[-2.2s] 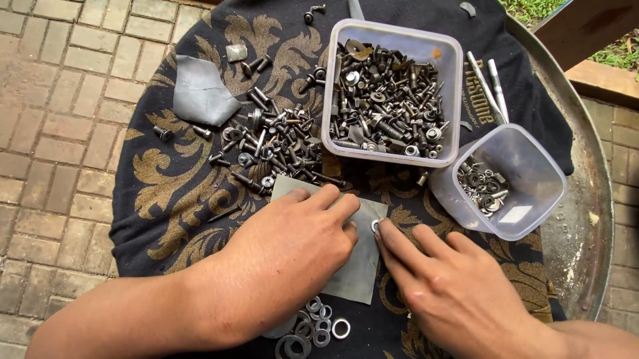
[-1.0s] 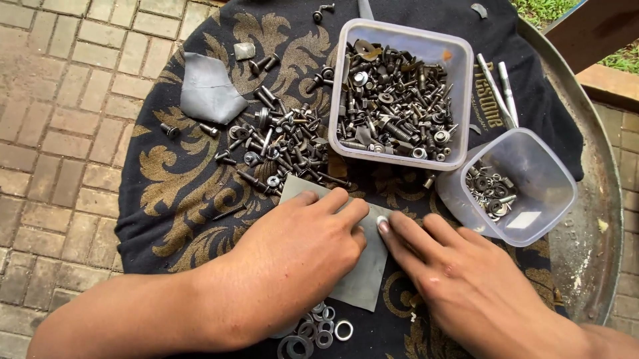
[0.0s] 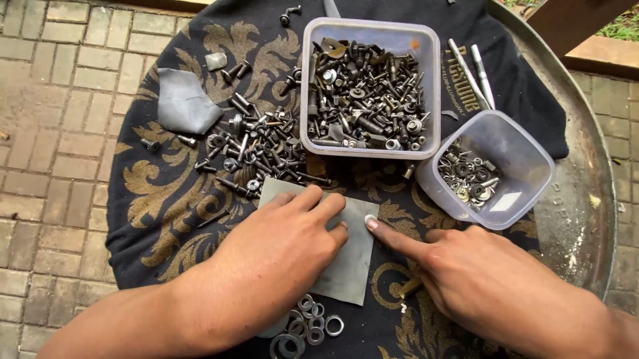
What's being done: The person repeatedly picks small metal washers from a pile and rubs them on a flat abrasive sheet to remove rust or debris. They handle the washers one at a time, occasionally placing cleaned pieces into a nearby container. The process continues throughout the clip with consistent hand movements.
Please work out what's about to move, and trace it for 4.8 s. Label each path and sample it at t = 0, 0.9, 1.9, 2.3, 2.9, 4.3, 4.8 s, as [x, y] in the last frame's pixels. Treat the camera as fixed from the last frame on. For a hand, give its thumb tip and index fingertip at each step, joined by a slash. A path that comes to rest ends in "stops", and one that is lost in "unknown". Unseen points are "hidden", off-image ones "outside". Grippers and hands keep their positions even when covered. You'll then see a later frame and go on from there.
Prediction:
small silver washer: [370, 220] [357, 211] [356, 208] [362, 213] [360, 217] [358, 229] [353, 203]
left hand: [318, 251]/[334, 241] [322, 251]/[335, 241] [316, 253]/[336, 242] [321, 251]/[334, 244] [314, 260]/[327, 247] [319, 270]/[320, 243] [323, 271]/[326, 240]
right hand: [431, 265]/[370, 221] [424, 255]/[359, 209] [427, 256]/[359, 208] [423, 255]/[364, 211] [405, 260]/[358, 214] [378, 252]/[364, 230] [401, 260]/[358, 200]

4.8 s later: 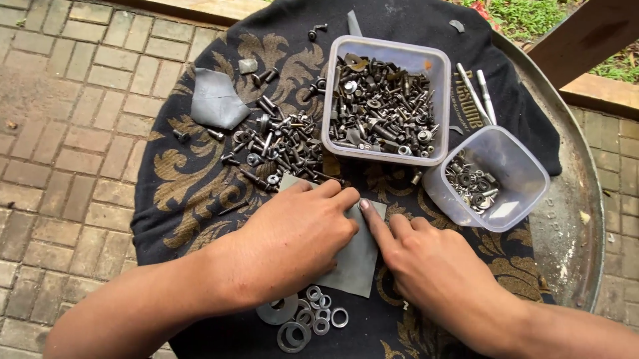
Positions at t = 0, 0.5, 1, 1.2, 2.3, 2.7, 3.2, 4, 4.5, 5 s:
small silver washer: [363, 203] [376, 222] [367, 253] [376, 246] [366, 261] [349, 282] [323, 315] stops
left hand: [333, 263]/[338, 235] [332, 248]/[336, 247] [334, 239]/[337, 244] [335, 239]/[335, 244] [333, 234]/[340, 232] [333, 241]/[342, 239] [333, 238]/[336, 240] [331, 266]/[338, 236] stops
right hand: [406, 260]/[368, 201] [406, 263]/[380, 219] [396, 302]/[368, 252] [408, 280]/[379, 231] [397, 301]/[363, 258] [374, 302]/[386, 300] [336, 345]/[333, 339] [491, 155]/[487, 151] [481, 187]/[470, 172] [474, 193]/[459, 175]

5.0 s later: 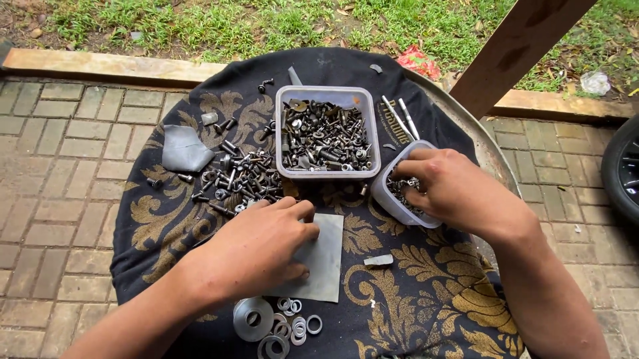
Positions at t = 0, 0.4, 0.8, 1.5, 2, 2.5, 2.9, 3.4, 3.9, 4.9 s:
left hand: [300, 272]/[297, 250] [304, 275]/[300, 248] [309, 274]/[300, 248] [309, 273]/[298, 247] [309, 273]/[301, 245] [309, 277]/[300, 246] stops
right hand: [404, 193]/[392, 180] [389, 201]/[410, 207] [406, 199]/[391, 184] [403, 212]/[383, 187] [402, 209]/[405, 206] [404, 201]/[419, 204] [405, 172]/[402, 164] [405, 169]/[401, 157] [415, 211]/[402, 203] [407, 204]/[403, 193]

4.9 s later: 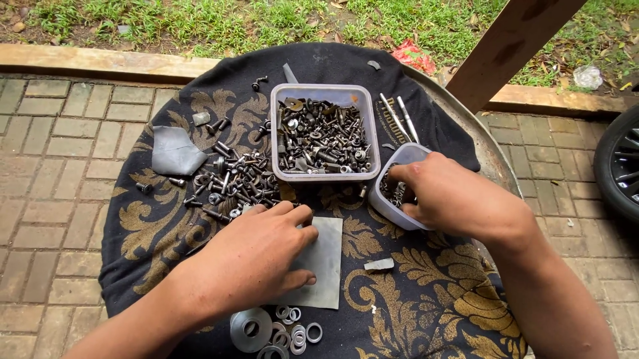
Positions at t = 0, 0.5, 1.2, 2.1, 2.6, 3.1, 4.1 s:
small dull metal washer: hidden hidden hidden [354, 241] [360, 252] [358, 246] [321, 259]
small brass washer: hidden hidden [360, 213] [358, 228] [358, 238] hidden hidden
left hand: [312, 284]/[304, 248] [311, 283]/[301, 249] [337, 239]/[339, 211] [345, 254]/[341, 247] [350, 269]/[346, 259] [341, 231]/[331, 233] [306, 257]/[299, 237]
right hand: [409, 206]/[404, 195] [410, 213]/[419, 198] [371, 220]/[375, 199] [359, 234]/[359, 219] [368, 251]/[373, 241] [363, 253]/[373, 246] [334, 274]/[332, 269]

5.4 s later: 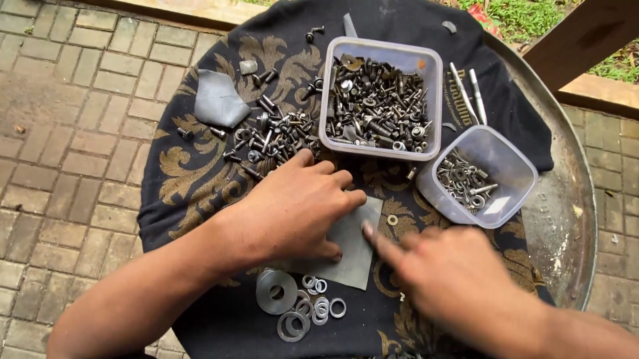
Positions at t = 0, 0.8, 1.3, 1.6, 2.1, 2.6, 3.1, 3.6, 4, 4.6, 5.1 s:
small dull metal washer: [366, 226] [366, 236] [357, 263] [354, 257] [369, 219] [361, 245] [362, 232] [362, 233] [348, 218] [354, 216] [353, 214]
left hand: [336, 258]/[352, 204] [338, 260]/[352, 205] [336, 258]/[349, 206] [336, 260]/[349, 204] [334, 260]/[350, 207] [330, 253]/[344, 207] [328, 247]/[333, 204] [327, 250]/[333, 205] [327, 249]/[334, 203] [330, 251]/[336, 203] [330, 245]/[334, 208]
right hand: [411, 272]/[365, 225] [407, 275]/[367, 230] [384, 303]/[357, 260] [384, 304]/[355, 257] [383, 260]/[369, 215] [383, 280]/[361, 241] [382, 268]/[362, 229] [379, 282]/[363, 232] [375, 250]/[348, 217] [385, 243]/[355, 214] [386, 237]/[354, 209]

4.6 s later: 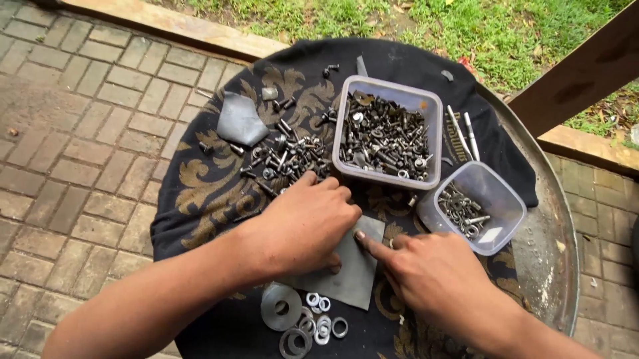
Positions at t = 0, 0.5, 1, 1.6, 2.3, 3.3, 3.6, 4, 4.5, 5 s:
small dull metal washer: [359, 235] [359, 234] [360, 234] [363, 224] [373, 234] [377, 247] [367, 272] [364, 290] [369, 252] [368, 250]
right hand: [389, 263]/[360, 234] [390, 258]/[359, 229] [405, 264]/[360, 230] [405, 265]/[366, 223] [409, 278]/[375, 230] [405, 301]/[376, 244] [398, 321]/[366, 266] [394, 326]/[365, 285] [414, 295]/[370, 248] [415, 295]/[369, 247]

